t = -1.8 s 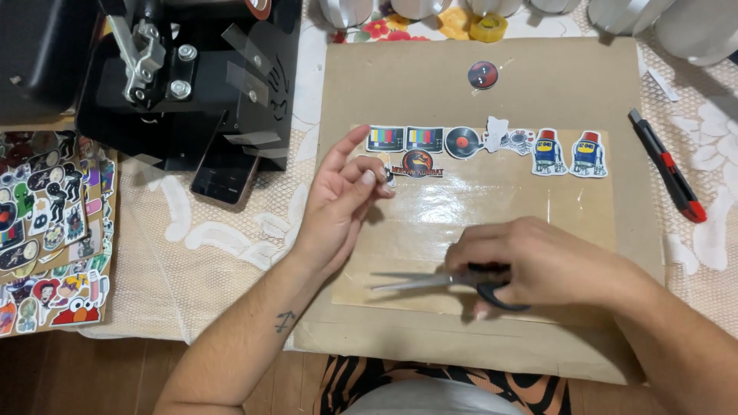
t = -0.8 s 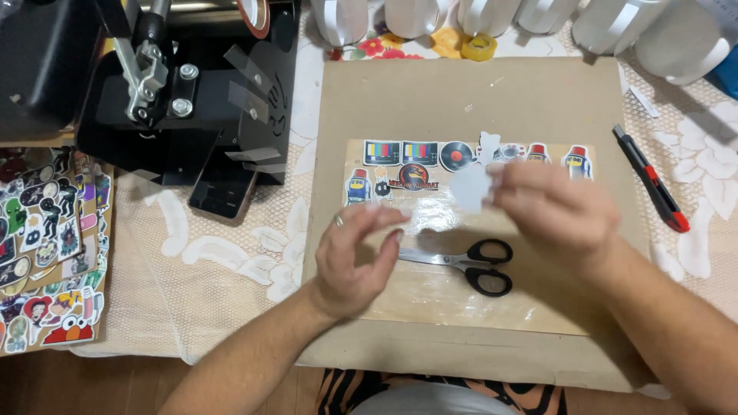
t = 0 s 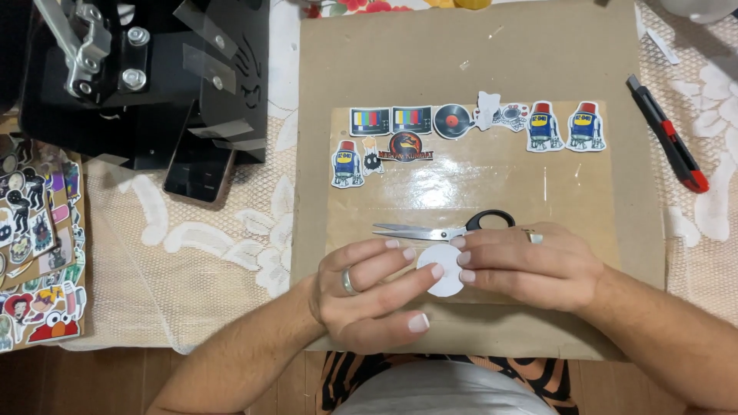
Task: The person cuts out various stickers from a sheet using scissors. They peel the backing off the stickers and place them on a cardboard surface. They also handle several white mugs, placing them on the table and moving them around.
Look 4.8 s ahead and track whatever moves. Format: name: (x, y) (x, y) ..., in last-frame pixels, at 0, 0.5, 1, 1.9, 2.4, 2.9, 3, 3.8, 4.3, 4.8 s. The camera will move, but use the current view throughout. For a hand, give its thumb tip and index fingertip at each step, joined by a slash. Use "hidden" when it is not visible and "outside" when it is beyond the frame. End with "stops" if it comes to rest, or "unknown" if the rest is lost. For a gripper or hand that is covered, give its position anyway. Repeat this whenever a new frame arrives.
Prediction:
round red and black sticker: (442, 270) (445, 271) (437, 217) (457, 141) (446, 145) (439, 143) stops
left hand: (410, 317)/(420, 314) (420, 308)/(430, 312) (423, 229)/(365, 147) (406, 208)/(376, 149) (388, 196)/(352, 137) (387, 194)/(353, 135) (388, 193)/(354, 136) (397, 194)/(401, 165) (388, 185)/(391, 161) (384, 183)/(388, 164)
right hand: (473, 272)/(463, 267) (471, 284)/(465, 285) (455, 217)/(460, 203) (472, 136)/(466, 109) (465, 138)/(460, 109) (455, 140)/(454, 110) (453, 141)/(454, 110) (471, 154)/(439, 154) (479, 44)/(461, 42) (521, 28)/(520, 19)

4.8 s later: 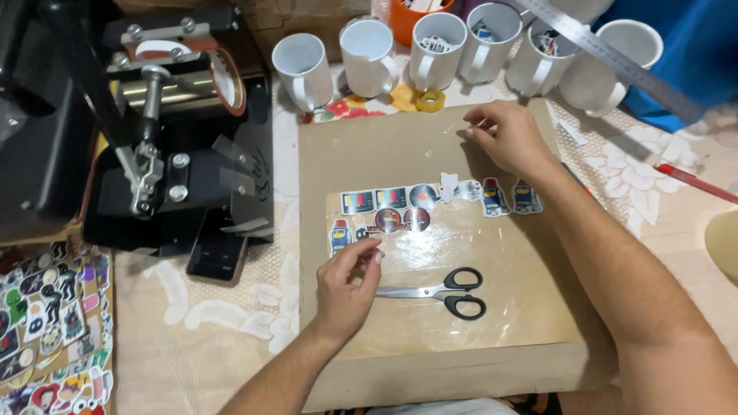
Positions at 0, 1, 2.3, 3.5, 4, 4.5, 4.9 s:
white mug: (437, 48) (438, 43) (426, 110) (387, 101) stops
bunch of cut-out stickers: (435, 45) (437, 42) (419, 118) (387, 108) stops
left hand: (377, 257)/(379, 242) (378, 256)/(377, 239) (376, 252)/(373, 233) (376, 254)/(370, 227) (366, 244)/(347, 211) (361, 245)/(336, 210) (361, 245)/(339, 212)
right hand: (469, 129)/(467, 122) (413, 62)/(406, 69) (447, 144)/(447, 152) (407, 95)/(417, 79) unknown

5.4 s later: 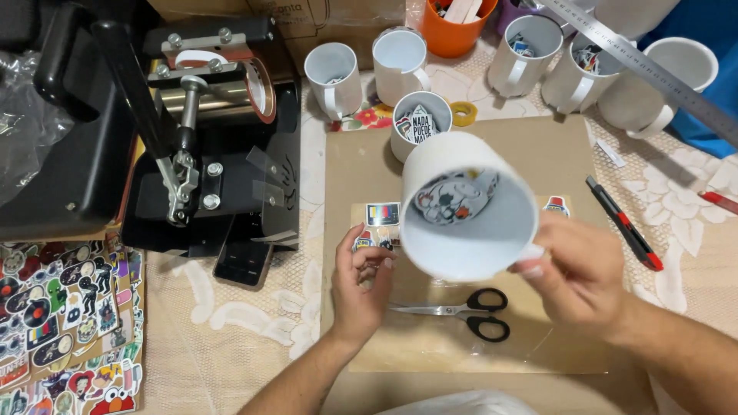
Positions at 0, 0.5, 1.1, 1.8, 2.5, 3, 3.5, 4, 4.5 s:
white mug: (420, 123) (420, 123) (420, 123) (417, 137) (427, 144) (393, 139) stops
white mug: (467, 207) (554, 123) (520, 117) stops
bunch of cut-out stickers: (419, 124) (419, 124) (419, 124) (419, 136) (424, 146) (392, 143) stops
left hand: (388, 264)/(362, 228) (382, 261)/(365, 239) (368, 257)/(342, 224) (369, 258)/(342, 225) (371, 260)/(345, 226) (370, 257)/(344, 225) (365, 258)/(339, 225) stops
right hand: (533, 257)/(515, 263) (595, 127)/(585, 164) (550, 137)/(570, 132) (440, 163)/(435, 172) (451, 172)/(447, 184) (422, 88)/(427, 81) (410, 82)/(413, 86) (412, 73)/(409, 72) (340, 113)/(337, 113)

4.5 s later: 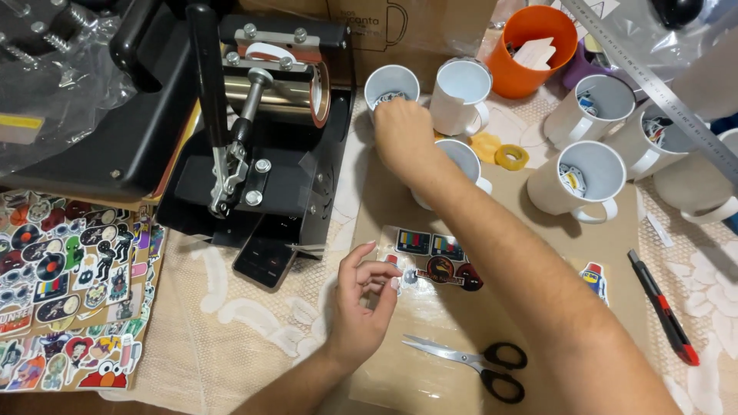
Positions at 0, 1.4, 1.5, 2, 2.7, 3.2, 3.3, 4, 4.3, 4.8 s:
white mug: (392, 91) (383, 81) (381, 78) (374, 89) stops
white mug: (460, 96) (460, 96) (460, 96) (447, 79) (421, 89) (426, 94) stops
white mug: (590, 111) (590, 111) (590, 111) (590, 111) (590, 111) (592, 107) (591, 106) (541, 102) (530, 112) (528, 97)
right hand: (392, 130)/(389, 130) (375, 107)/(371, 100) (374, 109)/(368, 98) (456, 99)/(453, 87) (425, 107)/(442, 79) (590, 128)/(593, 114) (590, 132)/(590, 113) (546, 128)/(546, 129) (549, 143)/(537, 146) (540, 119)/(530, 117)

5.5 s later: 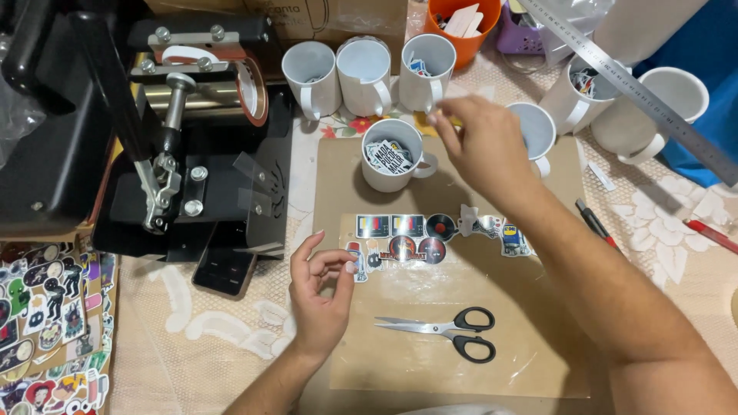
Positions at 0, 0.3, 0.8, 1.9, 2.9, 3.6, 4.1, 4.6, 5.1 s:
white mug: (391, 156) (387, 156) (403, 230) (401, 181) (432, 121) (348, 272) (358, 278) (353, 269) (354, 275)
white mug: (530, 131) (530, 131) (530, 131) (530, 131) (530, 131) (530, 131) (530, 131) (530, 131) (507, 143)
small blue box: hidden hidden hidden (396, 184) (380, 197) (382, 187) (392, 174) (355, 275) (348, 268)
bunch of cut-out stickers: (389, 156) (385, 156) (401, 236) (390, 201) (376, 188) stops
left hand: (349, 267)/(323, 235) (348, 265)/(321, 232) (352, 269)/(323, 230) (330, 261)/(308, 226) (338, 259)/(309, 225) (380, 288)/(272, 258) (384, 290)/(287, 259) (388, 292)/(290, 255) (386, 286)/(283, 263)
right hand: (435, 117)/(437, 107) (416, 161)/(419, 169) (436, 242)/(434, 237) (419, 201)/(427, 199) (448, 150)/(453, 147) (390, 191)/(401, 165) (389, 198)/(400, 152) (372, 287)/(344, 254) (514, 164)/(512, 150)

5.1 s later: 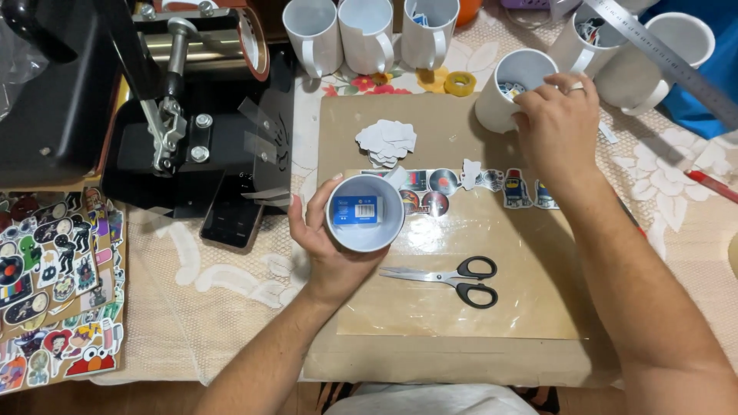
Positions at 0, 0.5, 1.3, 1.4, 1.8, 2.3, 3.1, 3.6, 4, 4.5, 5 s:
white mug: (364, 213) (371, 221) (311, 1) hidden hidden hidden hidden hidden hidden hidden hidden
white mug: (514, 90) (488, 37) (483, 49) stops
left hand: (394, 233)/(295, 199) (394, 238)/(302, 211) (377, 233)/(279, 198) (372, 222)/(289, 192) (366, 218)/(306, 190) (365, 222)/(345, 196) (378, 240)/(372, 211) (379, 241)/(374, 218) (377, 247)/(372, 227) stops
right hand: (520, 116)/(519, 101) (505, 47)/(505, 35) outside/(389, 15) unknown

